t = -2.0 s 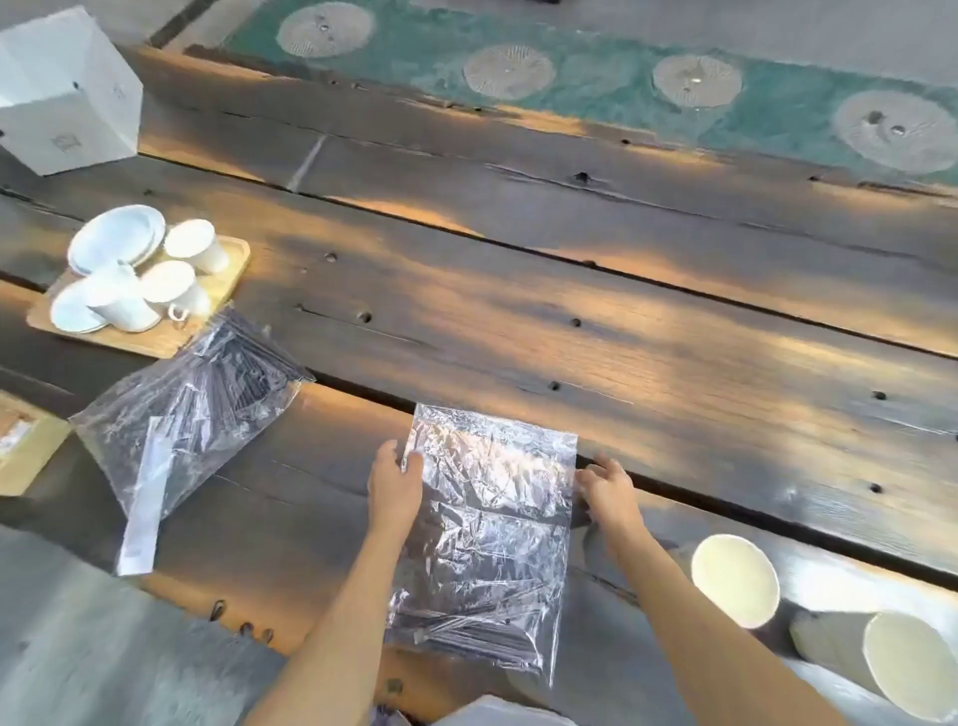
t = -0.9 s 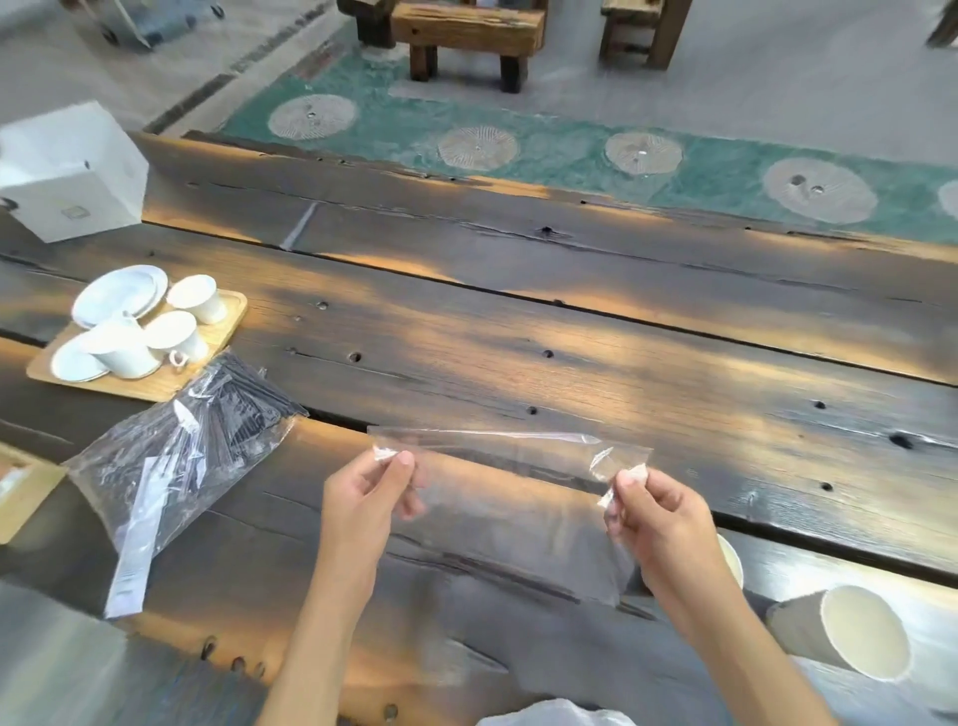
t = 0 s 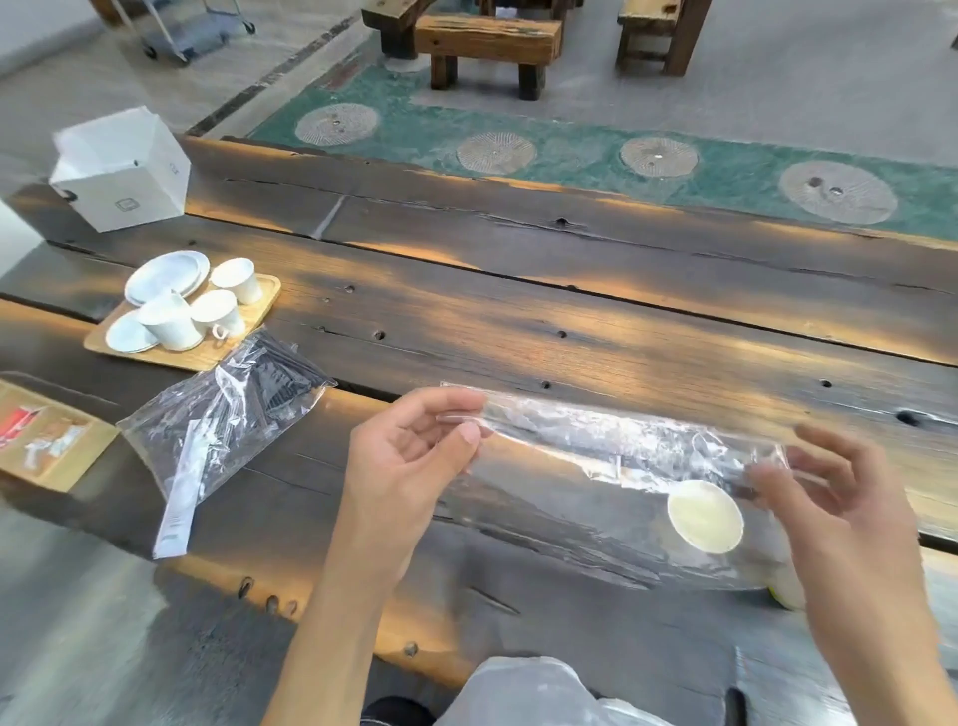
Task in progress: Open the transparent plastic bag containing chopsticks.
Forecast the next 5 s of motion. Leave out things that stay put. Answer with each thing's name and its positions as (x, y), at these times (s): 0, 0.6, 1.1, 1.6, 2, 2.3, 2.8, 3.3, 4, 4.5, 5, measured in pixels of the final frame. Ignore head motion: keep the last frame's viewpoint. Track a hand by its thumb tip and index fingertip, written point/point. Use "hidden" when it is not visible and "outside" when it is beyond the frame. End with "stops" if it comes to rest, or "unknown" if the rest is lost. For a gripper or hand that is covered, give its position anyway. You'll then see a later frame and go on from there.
clear plastic bag: (606, 494) (602, 519) (605, 510) (576, 505) (581, 484) (593, 482) (580, 497) (579, 493) (558, 480) (572, 379) (674, 360)
bunch of black chopsticks: (546, 551) (547, 572) (558, 606) (544, 575) (575, 561) (639, 568) (657, 584) (663, 577) (631, 601) (588, 546) (563, 514)
left hand: (479, 431)/(482, 403) (528, 418)/(511, 355) (532, 433)/(518, 363) (518, 394)/(515, 416) (431, 367)/(452, 386) (427, 387)/(434, 360) (551, 398)/(544, 417) (589, 417)/(582, 420) (495, 358)/(501, 357) (419, 448)/(427, 479) (575, 458)/(580, 457)
right hand: (751, 462)/(778, 433) (526, 428)/(528, 424) (606, 367)/(611, 397) (714, 387)/(705, 362) (753, 455)/(729, 454) (763, 439)/(723, 435) (730, 437)/(696, 438) (698, 441)/(677, 451) (655, 449)/(637, 456) (723, 338)/(708, 341) (795, 345)/(800, 341)

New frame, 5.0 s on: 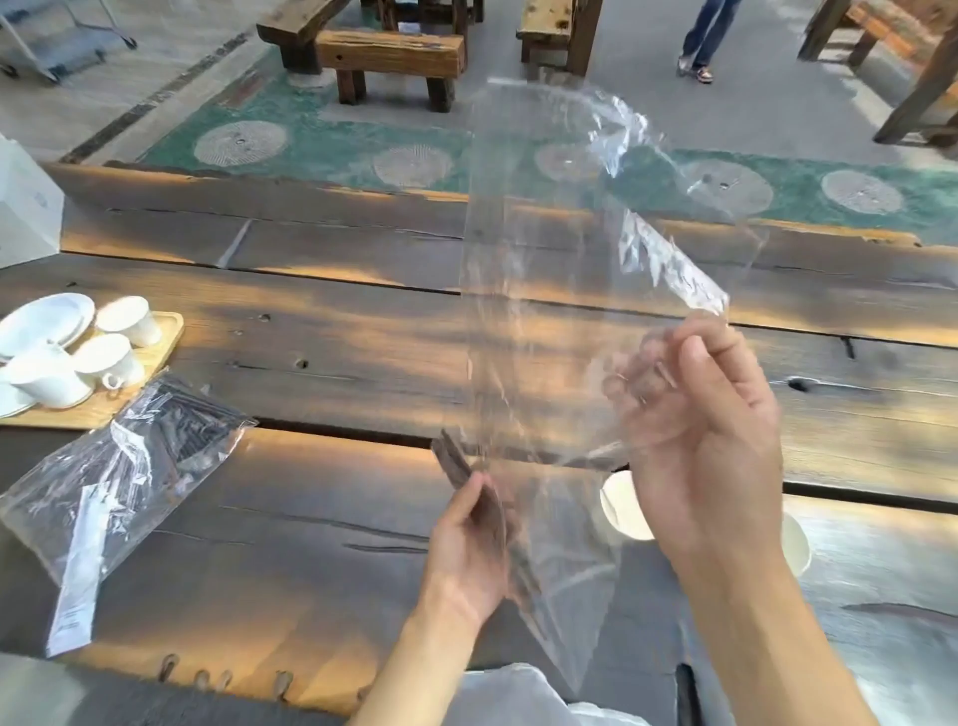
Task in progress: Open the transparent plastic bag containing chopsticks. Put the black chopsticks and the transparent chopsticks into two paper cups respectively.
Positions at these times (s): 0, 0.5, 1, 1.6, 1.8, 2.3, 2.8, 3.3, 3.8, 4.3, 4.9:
clear plastic bag: (576, 367) (513, 432) (470, 447) (466, 447) (468, 447) (511, 499) (543, 525) (564, 553) (565, 560) (567, 564) (539, 516)
bunch of black chopsticks: (494, 531) (362, 493) (339, 473) (339, 483) (339, 482) (353, 493) (406, 507) (435, 505) (452, 518) (478, 530) (518, 496)
bunch of transparent chopsticks: hidden (367, 504) (346, 484) (345, 494) (345, 494) (360, 506) (403, 519) (429, 519) (447, 528) (473, 541) (520, 511)
left hand: (501, 472)/(507, 469) (390, 456)/(383, 447) (365, 454)/(361, 447) (366, 459)/(365, 451) (364, 457)/(363, 449) (381, 461)/(379, 452) (397, 447)/(428, 454) (433, 464)/(439, 457) (445, 484)/(449, 479) (411, 474)/(410, 472) (377, 476)/(386, 495)
right hand: (672, 345)/(673, 342) (701, 381)/(707, 318) (648, 399)/(639, 430) (631, 437)/(635, 436) (628, 445)/(630, 445) (644, 406)/(563, 435) (504, 491)/(481, 456) (456, 484)/(452, 463) (423, 477)/(448, 477) (442, 493)/(446, 501) (493, 422)/(482, 435)

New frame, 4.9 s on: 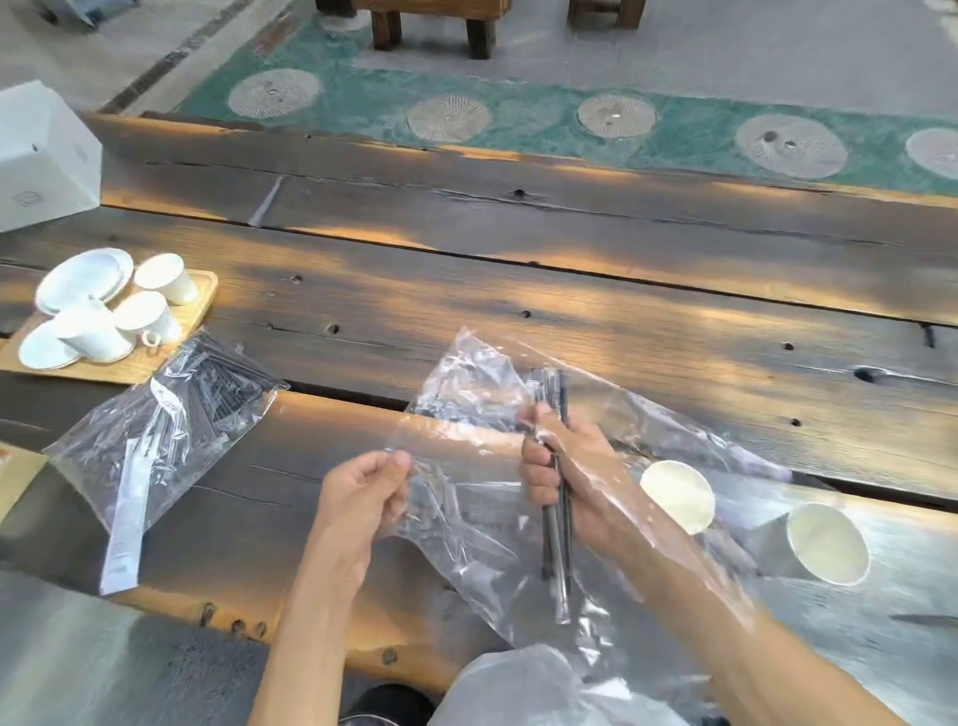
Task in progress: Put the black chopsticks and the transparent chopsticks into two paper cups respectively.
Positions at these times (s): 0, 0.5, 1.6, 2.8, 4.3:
clear plastic bag: (576, 509) (390, 401) (340, 446) stops
bunch of black chopsticks: (555, 486) (586, 470) (544, 507) (558, 505) (540, 504)
bunch of transparent chopsticks: (558, 504) (580, 486) (528, 511) stops
left hand: (408, 455)/(417, 475) (307, 488)/(316, 482) (374, 520)/(349, 558) (524, 494)/(519, 509) (534, 510)/(535, 505)
right hand: (532, 407)/(519, 419) (567, 410)/(556, 417) (574, 506)/(565, 490) (590, 530)/(590, 499) (547, 483)/(544, 495)

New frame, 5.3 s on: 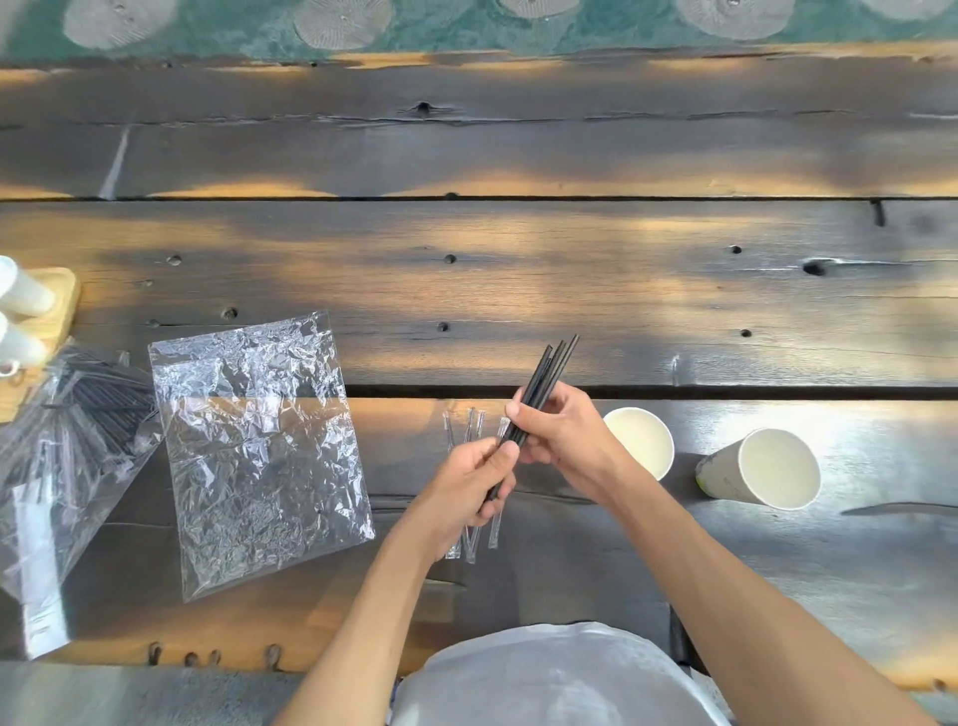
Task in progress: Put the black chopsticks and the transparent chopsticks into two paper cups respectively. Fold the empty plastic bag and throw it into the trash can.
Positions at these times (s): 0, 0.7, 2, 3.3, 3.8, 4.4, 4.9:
bunch of black chopsticks: (527, 412) (738, 407) (648, 434) stops
bunch of transparent chopsticks: (474, 486) (474, 486) (486, 464) (645, 432) (930, 456) (793, 464) (794, 451)
left hand: (517, 444)/(529, 465) (520, 437)/(533, 451) (474, 492)/(474, 486) (589, 433)/(588, 459) (603, 456)/(621, 464) (583, 502)/(598, 501) (436, 516)/(415, 483)
right hand: (501, 408)/(515, 409) (733, 381)/(729, 398) (524, 468)/(517, 463) (658, 409)/(664, 419) outside (857, 446)/(848, 438) (614, 417)/(599, 413)

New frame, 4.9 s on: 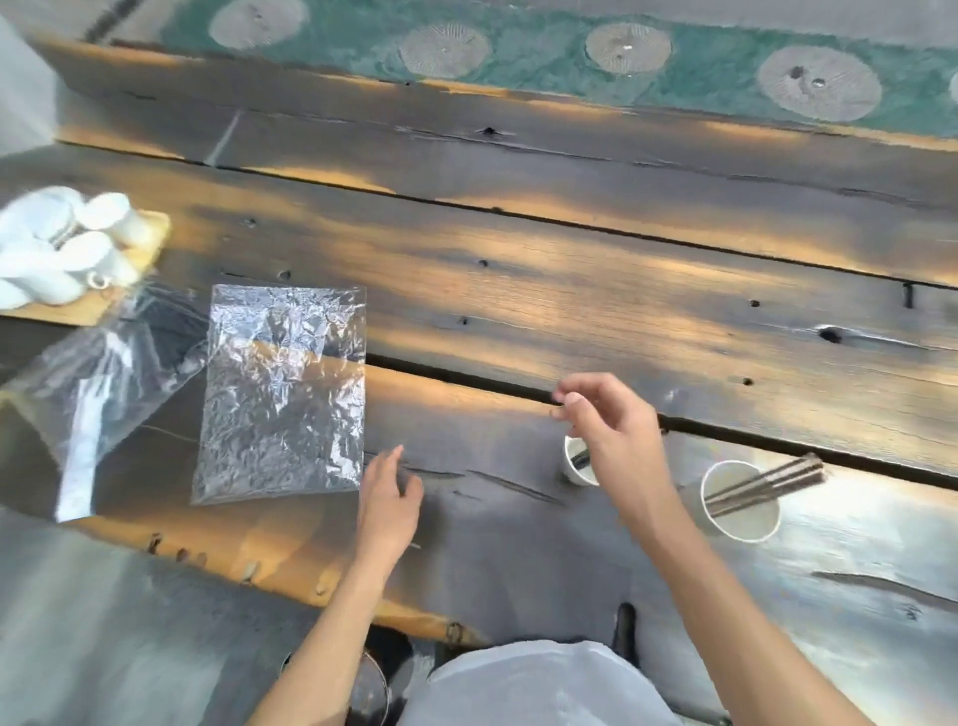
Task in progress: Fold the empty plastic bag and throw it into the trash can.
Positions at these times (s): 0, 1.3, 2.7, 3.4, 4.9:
clear plastic bag: (284, 392) (410, 408) (411, 420) (404, 461) (410, 463)
left hand: (412, 475)/(401, 445) (425, 511)/(423, 466) (351, 371)/(360, 353) (324, 455)/(309, 419) (338, 508)/(349, 506)
right hand: (570, 398)/(558, 393) (475, 474)/(473, 476) (506, 330)/(476, 361) (475, 441)/(498, 408) (499, 499)/(488, 494)

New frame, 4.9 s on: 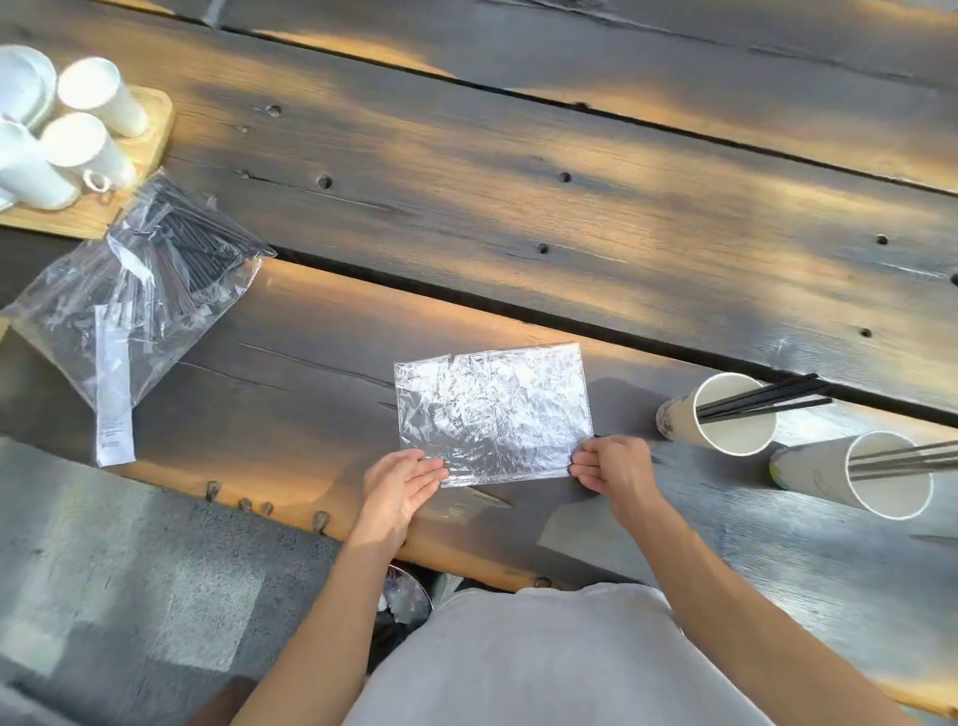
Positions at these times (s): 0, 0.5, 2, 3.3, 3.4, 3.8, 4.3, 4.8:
clear plastic bag: (494, 415) (496, 408) (510, 390) (518, 437) stops
left hand: (417, 460)/(427, 457) (462, 373)/(463, 360) (472, 352)/(470, 344) (461, 408)/(468, 392) (456, 407)/(465, 389) (487, 427)/(492, 419) (459, 439)/(449, 429) (478, 431)/(470, 443)
right hand: (592, 456)/(584, 451) (567, 427)/(556, 428) (582, 372)/(584, 365) (588, 391)/(577, 407) (588, 393)/(577, 403) (528, 417)/(518, 422) (591, 423)/(578, 415) (595, 426)/(590, 415)

